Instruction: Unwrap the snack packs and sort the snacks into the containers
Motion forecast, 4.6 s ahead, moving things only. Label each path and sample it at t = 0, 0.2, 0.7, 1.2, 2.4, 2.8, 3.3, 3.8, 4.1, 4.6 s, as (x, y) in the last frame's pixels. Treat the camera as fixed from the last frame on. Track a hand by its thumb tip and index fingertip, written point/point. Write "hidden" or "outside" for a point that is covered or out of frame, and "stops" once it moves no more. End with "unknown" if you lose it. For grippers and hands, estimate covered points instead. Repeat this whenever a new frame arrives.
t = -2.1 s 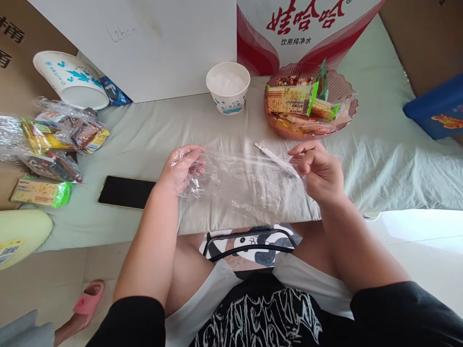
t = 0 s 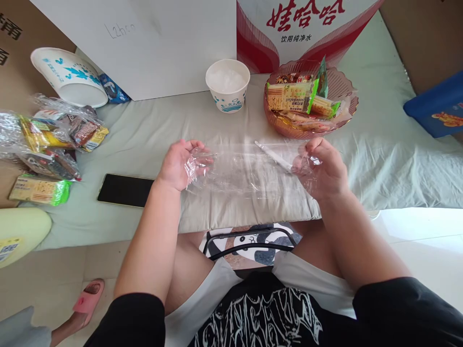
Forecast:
clear plastic wrap sheet: (246, 170) (249, 167) (253, 171) (249, 207) (266, 172) (246, 191) (248, 192) (261, 187) (256, 186) (248, 174)
left hand: (194, 137)/(199, 147) (202, 157)/(201, 145) (206, 165)/(205, 146) (209, 169)/(209, 143) (260, 193)/(252, 155) (238, 161)/(239, 165) (236, 162)/(238, 166) (234, 170)/(234, 166) (230, 163)/(229, 162) (231, 159)/(221, 145)
right hand: (311, 145)/(310, 153) (300, 154)/(311, 141) (317, 161)/(307, 143) (292, 152)/(272, 162) (262, 168)/(263, 174) (261, 164)/(263, 171) (265, 165)/(266, 163) (268, 157)/(271, 159) (263, 169)/(269, 162) (265, 165)/(269, 145)

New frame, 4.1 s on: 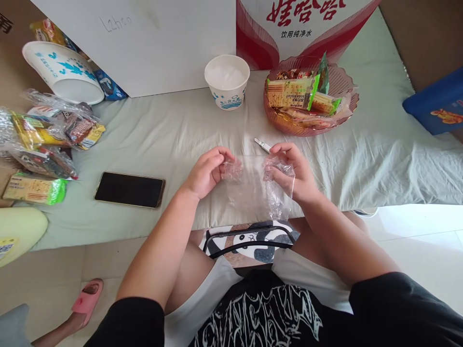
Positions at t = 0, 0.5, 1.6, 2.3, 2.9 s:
clear plastic wrap sheet: (257, 183) (249, 171) (253, 171) (254, 150) (255, 159)
left hand: (230, 160)/(229, 159) (231, 156)/(221, 142) (231, 162)/(234, 167) (232, 155)/(221, 144) (259, 172)/(250, 156)
right hand: (264, 166)/(269, 159) (266, 162)/(269, 142) unknown

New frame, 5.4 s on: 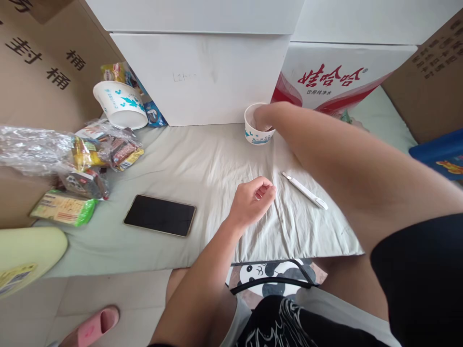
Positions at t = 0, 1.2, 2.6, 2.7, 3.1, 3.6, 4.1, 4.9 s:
clear plastic wrap sheet: (122, 149) (122, 149) (209, 154) (241, 158) (271, 189) (277, 195) (287, 194) (277, 181)
red-brown and yellow snack packets: (126, 155) (126, 155) (232, 164) (239, 164) (274, 191) (278, 197) (288, 193) (278, 181)
white utility knife: (305, 191) (294, 186) (288, 183) (289, 181) (300, 177) (295, 198) (294, 201) (304, 200)
left hand: (277, 189)/(273, 198) (251, 182)/(255, 184) (213, 169)/(215, 162) (234, 177)/(240, 168) (264, 190)/(257, 180) (267, 194)/(269, 175) (273, 198)/(283, 191) (283, 196)/(267, 183)
right hand: (242, 99)/(260, 115) (298, 191)/(293, 185) (296, 189)/(291, 182) (298, 187)/(293, 178) (306, 186)/(299, 174) (281, 208)/(278, 187) (292, 202)/(285, 205) (303, 204)/(286, 194)

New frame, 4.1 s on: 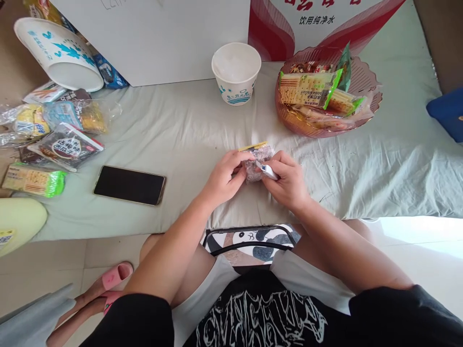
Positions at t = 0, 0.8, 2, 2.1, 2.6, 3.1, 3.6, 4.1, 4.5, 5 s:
clear plastic wrap sheet: (257, 162) (246, 148) (229, 133) (233, 136) (248, 158) (266, 168) (263, 167) (261, 159) (253, 166) (244, 174)
red-brown and yellow snack packets: (257, 161) (245, 147) (230, 134) (234, 138) (249, 159) (266, 168) (264, 168) (266, 163) (263, 168) (259, 171)
white utility knife: (268, 171) (275, 168) (277, 159) (284, 152) (292, 154) (305, 161) stops
left hand: (244, 167)/(254, 160) (249, 165)/(237, 151) (227, 146)/(210, 132) (231, 148)/(214, 137) (239, 156)/(227, 140) (252, 171)/(247, 165) (239, 160)/(236, 159) (227, 156)/(221, 137) (226, 149)/(223, 161) (219, 139)/(213, 157)
right hand: (263, 171)/(255, 174) (270, 172)/(255, 163) (272, 164)/(271, 172) (279, 159)/(275, 159) (283, 165)/(276, 145) (272, 168)/(264, 158) (267, 176)/(263, 148) (315, 157)/(310, 145) (274, 174)/(260, 165) (266, 177)/(253, 172)

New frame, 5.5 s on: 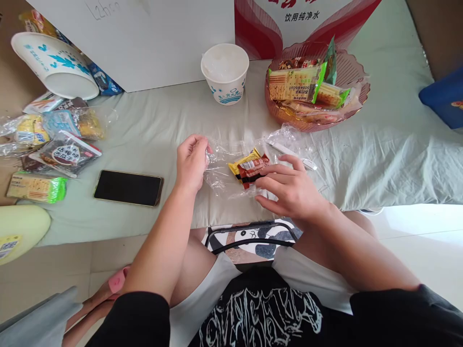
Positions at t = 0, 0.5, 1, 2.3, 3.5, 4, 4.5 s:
clear plastic wrap sheet: (233, 168) (235, 181) (235, 183) (236, 154) (236, 176) (237, 180) (251, 173)
red-brown and yellow snack packets: (250, 168) (248, 172) (253, 179) (345, 62) (349, 63) stops
left hand: (209, 137)/(203, 150) (226, 143)/(220, 155) (216, 130)/(213, 152) (215, 133)/(212, 150) (196, 136)/(195, 145) (219, 138)/(216, 149) (221, 144)/(211, 144)
right hand: (260, 188)/(255, 188) (262, 177)/(256, 175) (262, 182)/(246, 167) (331, 70)/(347, 37) (280, 180)/(280, 170) (266, 182)/(260, 178) (294, 156)/(289, 160)

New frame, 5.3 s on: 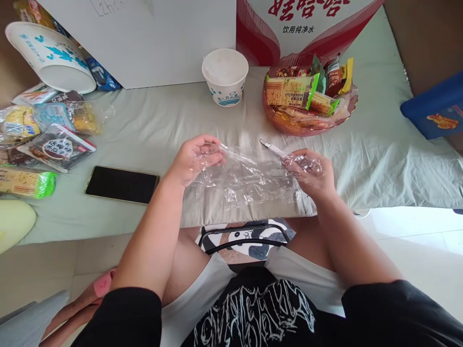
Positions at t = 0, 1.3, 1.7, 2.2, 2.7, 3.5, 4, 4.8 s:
clear plastic wrap sheet: (246, 177) (249, 168) (272, 189) (249, 185) (261, 178) (259, 178) (259, 161) (247, 175)
left hand: (226, 159)/(221, 153) (209, 150)/(207, 145) (220, 166)/(224, 142) (221, 146)/(229, 124) (258, 165)/(253, 158) (244, 160)/(237, 163) (242, 148)/(231, 147) (243, 157)/(231, 129)
right hand: (284, 160)/(291, 159) (305, 159)/(308, 162) (328, 146)/(298, 149) (254, 191)/(262, 189) (270, 157)/(277, 159) (292, 154)/(277, 162) (282, 154)/(290, 142) (261, 175)/(272, 143)

